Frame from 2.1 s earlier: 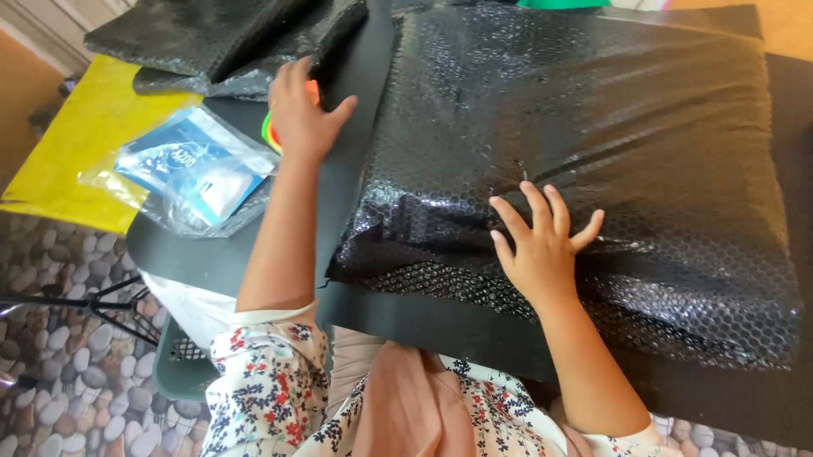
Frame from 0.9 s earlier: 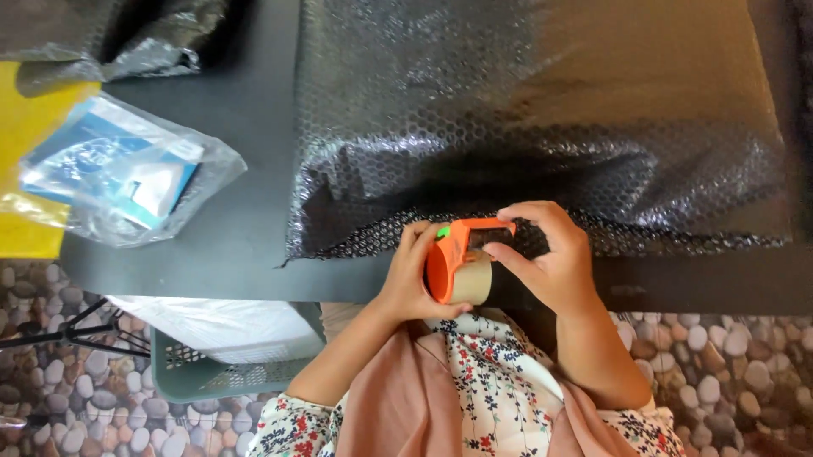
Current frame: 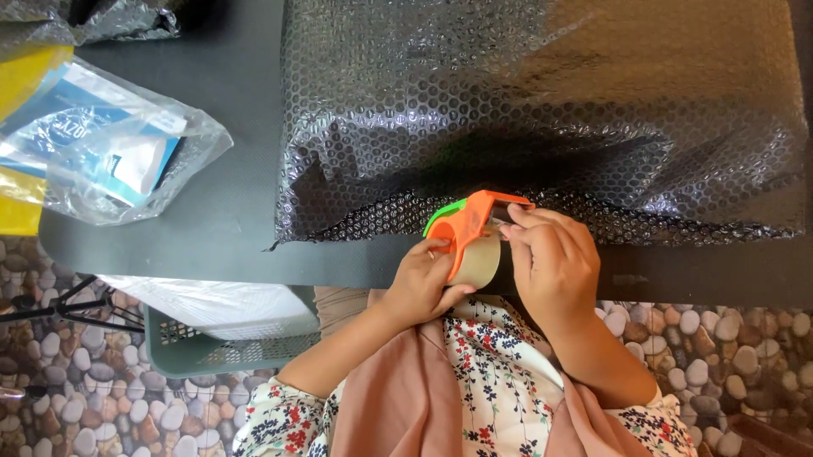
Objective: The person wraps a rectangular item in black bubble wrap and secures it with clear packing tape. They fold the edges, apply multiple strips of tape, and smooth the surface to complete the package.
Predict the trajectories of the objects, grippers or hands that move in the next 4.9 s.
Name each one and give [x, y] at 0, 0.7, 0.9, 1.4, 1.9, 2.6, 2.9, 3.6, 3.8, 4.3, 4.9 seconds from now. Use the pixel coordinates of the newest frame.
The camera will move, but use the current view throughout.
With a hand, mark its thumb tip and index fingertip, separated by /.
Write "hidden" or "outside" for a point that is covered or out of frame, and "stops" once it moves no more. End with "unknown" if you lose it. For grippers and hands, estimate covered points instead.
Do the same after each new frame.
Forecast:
orange and green tape dispenser: [471, 241] [486, 269] [486, 265] [473, 283] [464, 282] [446, 304] [446, 312] [432, 310] [429, 311] [432, 328] [419, 327]
strip of clear tape: hidden hidden [552, 299] [559, 257] [519, 271] [534, 289] [524, 285] hidden hidden hidden [506, 319]
left hand: [471, 289]/[461, 262] [488, 339]/[449, 297] [488, 337]/[460, 289] [461, 333]/[430, 311] [452, 321]/[437, 306] [441, 343]/[429, 327] [434, 354]/[412, 339] [402, 334]/[404, 322] [399, 333]/[400, 318] [412, 351]/[404, 348] [395, 364]/[377, 361]
right hand: [507, 221]/[515, 239] [541, 274]/[554, 288] [591, 294]/[596, 302] [576, 235]/[601, 239] [520, 253]/[540, 257] [557, 273]/[577, 286] [537, 269]/[558, 278] [479, 279]/[504, 295] [481, 285]/[498, 298] [475, 293]/[491, 303] [521, 302]/[535, 315]

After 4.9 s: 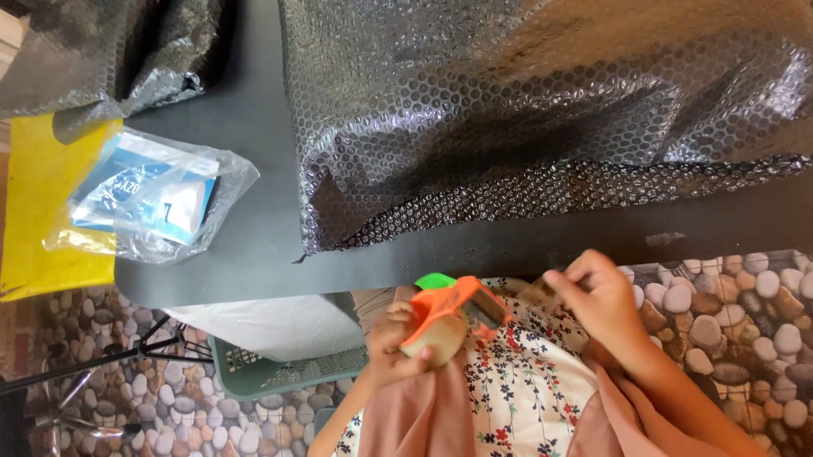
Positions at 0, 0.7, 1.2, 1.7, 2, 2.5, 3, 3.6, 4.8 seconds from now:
orange and green tape dispenser: [450, 316] [206, 219] [209, 232] stops
strip of clear tape: [537, 297] [524, 222] [443, 204] [451, 228] [452, 221] outside outside outside outside
left hand: [428, 351]/[414, 352] [235, 226]/[215, 252] [446, 230]/[409, 183] [436, 237]/[429, 219] [440, 232]/[435, 226] [324, 75]/[331, 39] [384, 71]/[383, 25] outside/[379, 23] [385, 48]/[389, 40]
right hand: [549, 278]/[566, 289] [542, 204]/[562, 192] [459, 205]/[475, 194] [473, 225]/[483, 209] [454, 247]/[440, 218] [474, 22]/outside outside [399, 2]/outside outside

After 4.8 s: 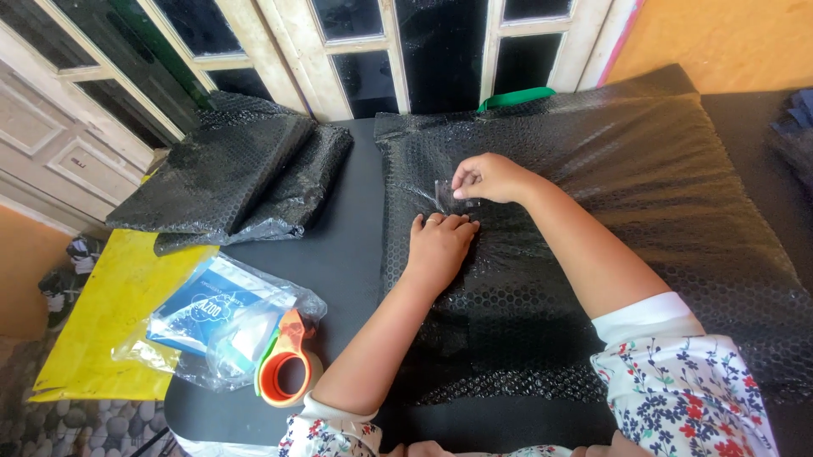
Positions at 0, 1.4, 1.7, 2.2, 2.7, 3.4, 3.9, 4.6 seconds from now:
orange and green tape dispenser: [287, 363] [287, 363] [287, 363] [287, 363] [291, 363] [555, 445] stops
strip of clear tape: [453, 196] [470, 202] [470, 202] [470, 202] [470, 202] hidden hidden hidden
left hand: [470, 233]/[472, 228] [469, 236]/[469, 187] [489, 215]/[481, 178] [377, 328]/[327, 283] [315, 378]/[250, 354] outside/[532, 409] outside/[535, 399] outside
right hand: [456, 195]/[455, 187] [575, 280]/[558, 233] [641, 427]/[619, 386] outside/[648, 436] outside [583, 421]/[585, 395] [579, 411]/[583, 403] [592, 416]/[606, 423]

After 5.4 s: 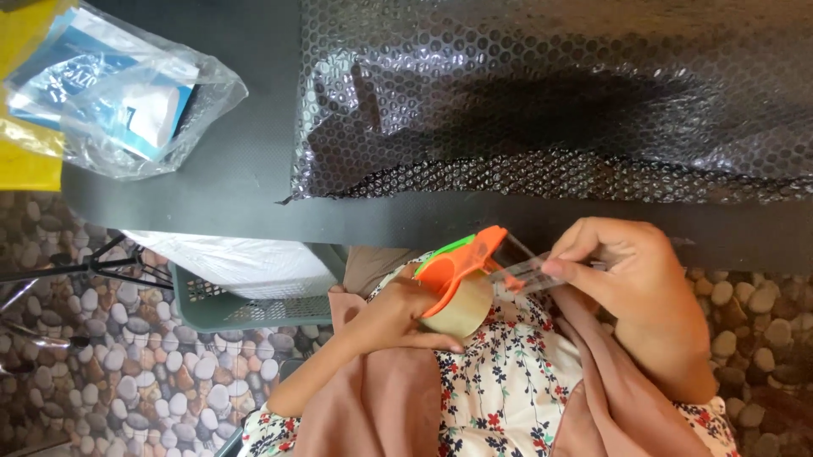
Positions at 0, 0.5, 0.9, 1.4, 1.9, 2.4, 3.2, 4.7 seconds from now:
orange and green tape dispenser: [460, 283] [418, 301] [376, 316] [326, 322] [238, 295] [238, 293] [256, 295] [284, 315]
strip of clear tape: [527, 274] [492, 262] [421, 275] [390, 256] [270, 260] [265, 235] [253, 238] [253, 238]
left hand: [460, 352]/[416, 321] [414, 353]/[389, 340] [381, 370]/[356, 363] [341, 369]/[322, 364] [257, 333]/[260, 340] [256, 325]/[262, 326] [287, 324]/[283, 321] [287, 355]/[283, 355]
right hand: [545, 265]/[566, 274] [491, 244]/[512, 229] [399, 263]/[420, 254] [384, 242]/[405, 238] [265, 245]/[267, 239] [268, 232]/[264, 207] [228, 270]/[234, 274] [316, 246]/[328, 242]

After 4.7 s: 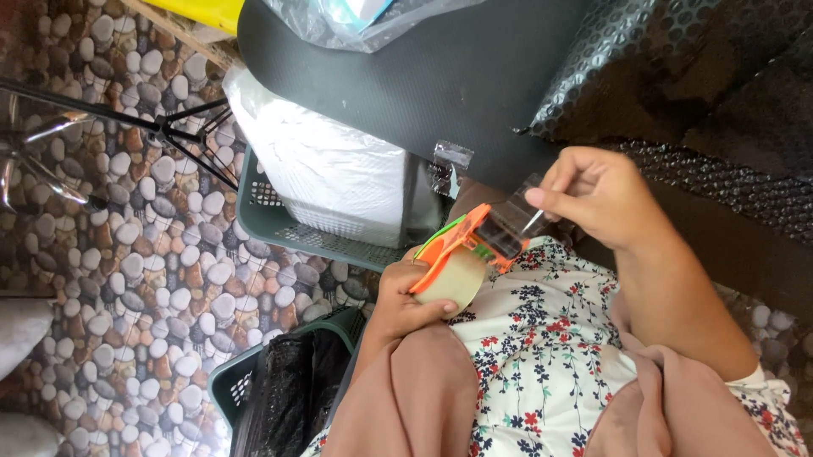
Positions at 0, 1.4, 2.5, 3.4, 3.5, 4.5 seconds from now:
orange and green tape dispenser: [459, 260] [422, 244] [442, 252] [468, 258] [473, 258] [473, 274]
strip of clear tape: [522, 209] [496, 180] stops
strip of clear tape: hidden hidden hidden [561, 215] [549, 206] [526, 236]
left hand: [455, 305]/[436, 301] [407, 291]/[404, 291] [455, 311]/[441, 286] [470, 304]/[428, 304] [467, 306]/[439, 304] [459, 312]/[438, 310]
right hand: [531, 198]/[550, 199] [494, 184]/[533, 161] [479, 240]/[500, 241] [578, 231]/[607, 222] [565, 210]/[596, 204] [520, 232]/[543, 238]

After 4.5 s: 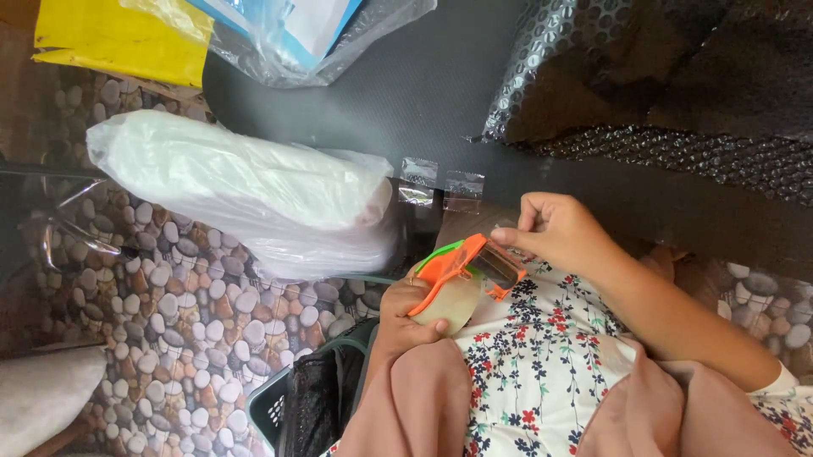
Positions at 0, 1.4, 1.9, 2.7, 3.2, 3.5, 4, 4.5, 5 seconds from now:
orange and green tape dispenser: [459, 282] [452, 263] [449, 265] [470, 281] [475, 290] [483, 294] [474, 292] [465, 279] [467, 267]
strip of clear tape: [504, 237] [511, 195] stops
strip of clear tape: hidden hidden hidden [528, 251] [522, 252] [534, 251] [543, 273] [556, 210] [558, 212]
left hand: [446, 323]/[429, 322] [445, 312]/[443, 301] [453, 308]/[448, 302] [471, 328]/[435, 323] [468, 338]/[450, 332] [470, 335]/[454, 330] [468, 335]/[455, 325] [458, 328]/[445, 322] [468, 323]/[463, 311]
right hand: [498, 235]/[523, 237] [480, 239]/[486, 205] [483, 236]/[484, 243] [541, 249]/[578, 251] [508, 240]/[533, 244] [525, 248]/[550, 258] [535, 270]/[560, 276] [559, 210]/[581, 205] [498, 253]/[507, 223]

